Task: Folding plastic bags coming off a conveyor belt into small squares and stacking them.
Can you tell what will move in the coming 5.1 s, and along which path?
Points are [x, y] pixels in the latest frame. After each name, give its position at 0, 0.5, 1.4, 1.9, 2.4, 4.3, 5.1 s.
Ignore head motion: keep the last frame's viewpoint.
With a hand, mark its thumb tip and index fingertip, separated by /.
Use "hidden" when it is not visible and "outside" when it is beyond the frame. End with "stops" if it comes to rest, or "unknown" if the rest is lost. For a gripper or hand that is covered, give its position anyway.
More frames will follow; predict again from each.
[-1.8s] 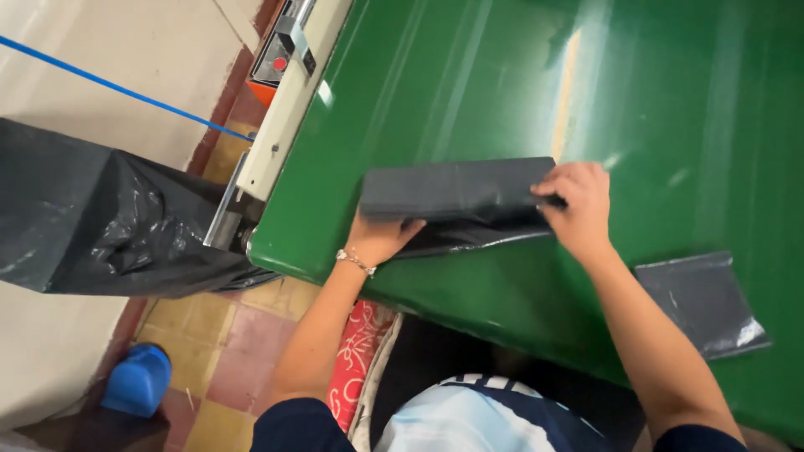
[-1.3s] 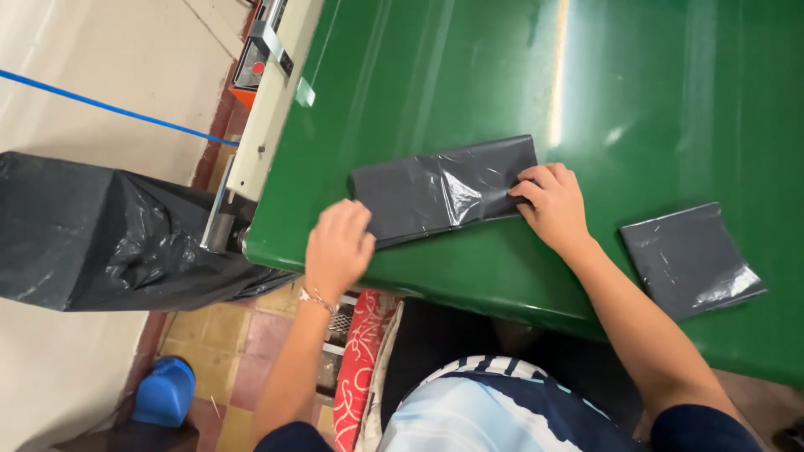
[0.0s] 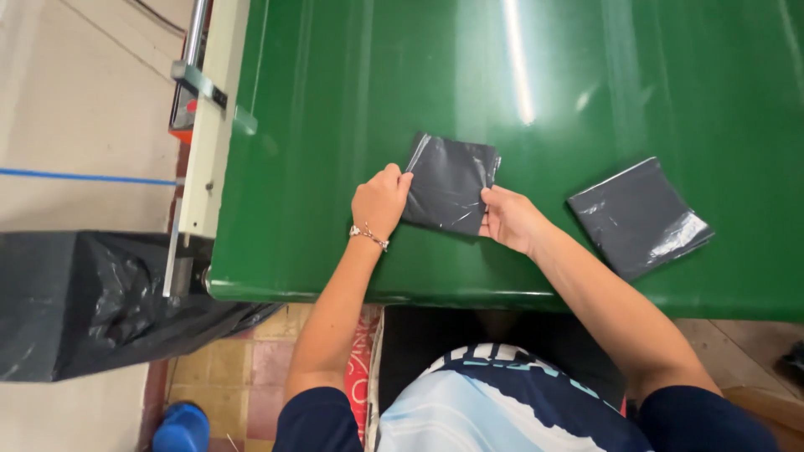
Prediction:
black plastic bag: [450, 185] [525, 198] [669, 237] outside outside hidden hidden
black plastic bag: [639, 217] [639, 217] [660, 187] [790, 333] hidden hidden hidden
left hand: [411, 177]/[394, 189] [498, 210]/[480, 200] [641, 206]/[626, 181] [802, 368]/outside [598, 381]/[603, 377] [583, 389]/[586, 381] [511, 340]/[508, 326]
right hand: [480, 192]/[468, 190] [546, 219]/[562, 197] [689, 257]/[760, 226] outside outside outside [660, 308]/[659, 295]

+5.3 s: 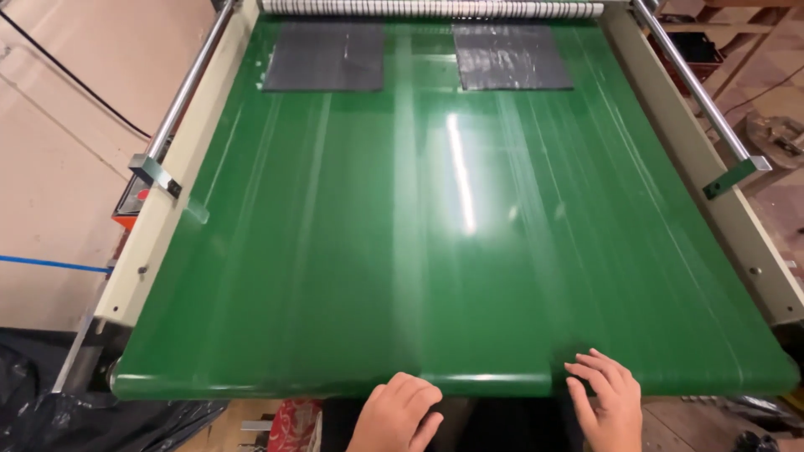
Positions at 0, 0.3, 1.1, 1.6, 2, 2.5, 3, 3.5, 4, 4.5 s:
black plastic bag: [513, 56] [513, 56] [513, 56] [582, 220] [597, 229] [581, 276] [540, 234] [538, 227] [543, 227] [541, 265]
left hand: [436, 415]/[434, 400] [470, 419]/[471, 408] [527, 395]/[542, 358] [544, 393]/[542, 352] [514, 337]/[526, 340] [475, 376]/[470, 376] [470, 224]/[459, 220] [477, 224]/[473, 206] [511, 246]/[511, 230] [453, 213]/[452, 224]
right hand: [571, 380]/[568, 369] [599, 372]/[596, 360] [645, 341]/[692, 340] [653, 314]/[670, 310] [694, 304]/[710, 279] [658, 402]/[650, 382] [593, 213]/[599, 214] [585, 207]/[605, 187] [583, 202]/[587, 185] [592, 303]/[592, 306]

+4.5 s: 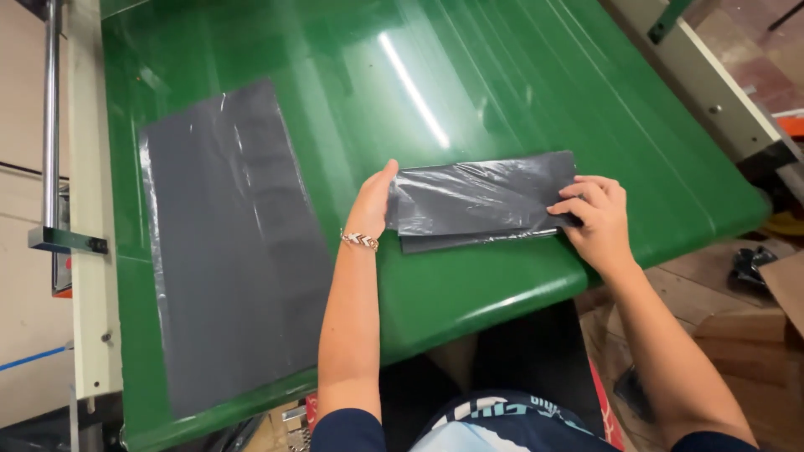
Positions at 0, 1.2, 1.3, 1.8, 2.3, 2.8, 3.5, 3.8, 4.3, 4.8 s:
black plastic bag: [484, 198] [488, 196] [492, 213] [525, 217] [530, 214] [510, 206] [515, 214] stops
black plastic bag: [232, 245] [232, 245] [232, 245] [232, 245] [232, 245] [232, 245] [232, 245] [232, 245] [228, 236] [277, 247]
left hand: [388, 164]/[395, 173] [429, 244]/[423, 248] [452, 277]/[443, 273] [489, 198]/[471, 206] [496, 194]/[480, 197] [397, 326]/[368, 280] [346, 366]/[291, 328] [344, 361]/[291, 325] [307, 339]/[286, 318] [223, 409]/[224, 391]
right hand: [555, 209]/[555, 213] [475, 241]/[469, 201] [465, 281]/[455, 247] [544, 235]/[536, 227] [520, 239]/[526, 235] [467, 237]/[469, 201] [334, 301]/[323, 286] [333, 306]/[321, 290] [310, 307]/[279, 309] [367, 302]/[340, 314]

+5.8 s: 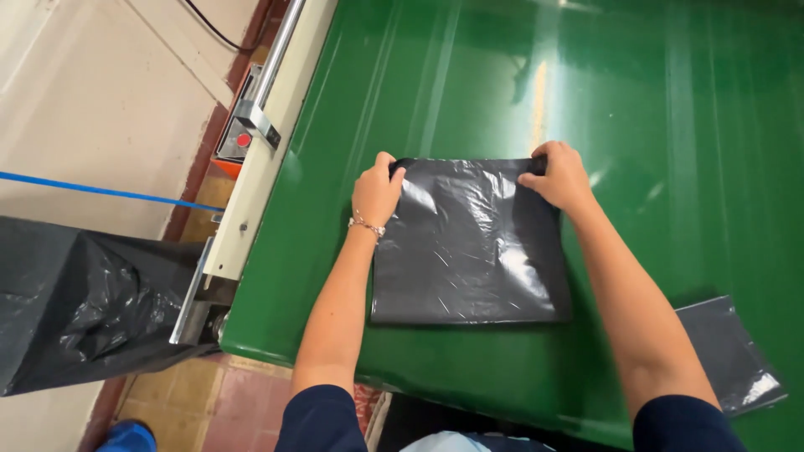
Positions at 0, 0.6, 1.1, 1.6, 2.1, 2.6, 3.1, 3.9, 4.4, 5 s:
black plastic bag: [726, 355] [726, 355] [726, 355] [726, 355] [726, 355] [726, 355] [756, 321] outside hidden hidden
black plastic bag: [470, 241] [469, 271] [463, 285] [505, 311] [512, 286] [552, 314] [737, 375] outside outside outside
left hand: [405, 172]/[395, 166] [345, 217]/[392, 224] [415, 343]/[407, 312] [496, 364]/[486, 355] [493, 268]/[472, 275] [557, 322]/[540, 306] [734, 337]/[703, 322] outside outside outside
right hand: [526, 180]/[537, 159] [538, 250]/[537, 249] [544, 324]/[537, 321] [493, 387]/[478, 370] [543, 322]/[532, 308] [578, 354]/[598, 329] [768, 407]/outside outside outside outside

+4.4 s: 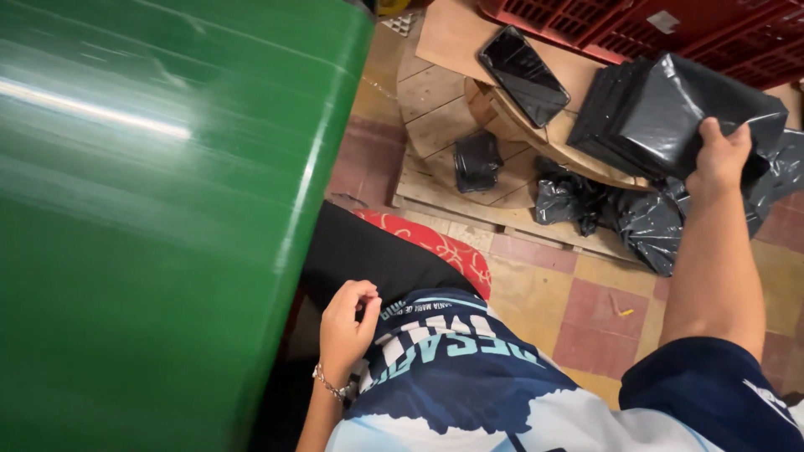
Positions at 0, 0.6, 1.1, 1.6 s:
black plastic bag: [697, 119] [670, 113] [654, 114] [654, 114]
left hand: [373, 301]/[376, 296] [367, 306]/[369, 299] [355, 315]/[357, 314] [358, 310]/[361, 308]
right hand: [706, 119]/[718, 112] [687, 111]/[738, 103] [500, 95]/[535, 45] [501, 96]/[535, 37]

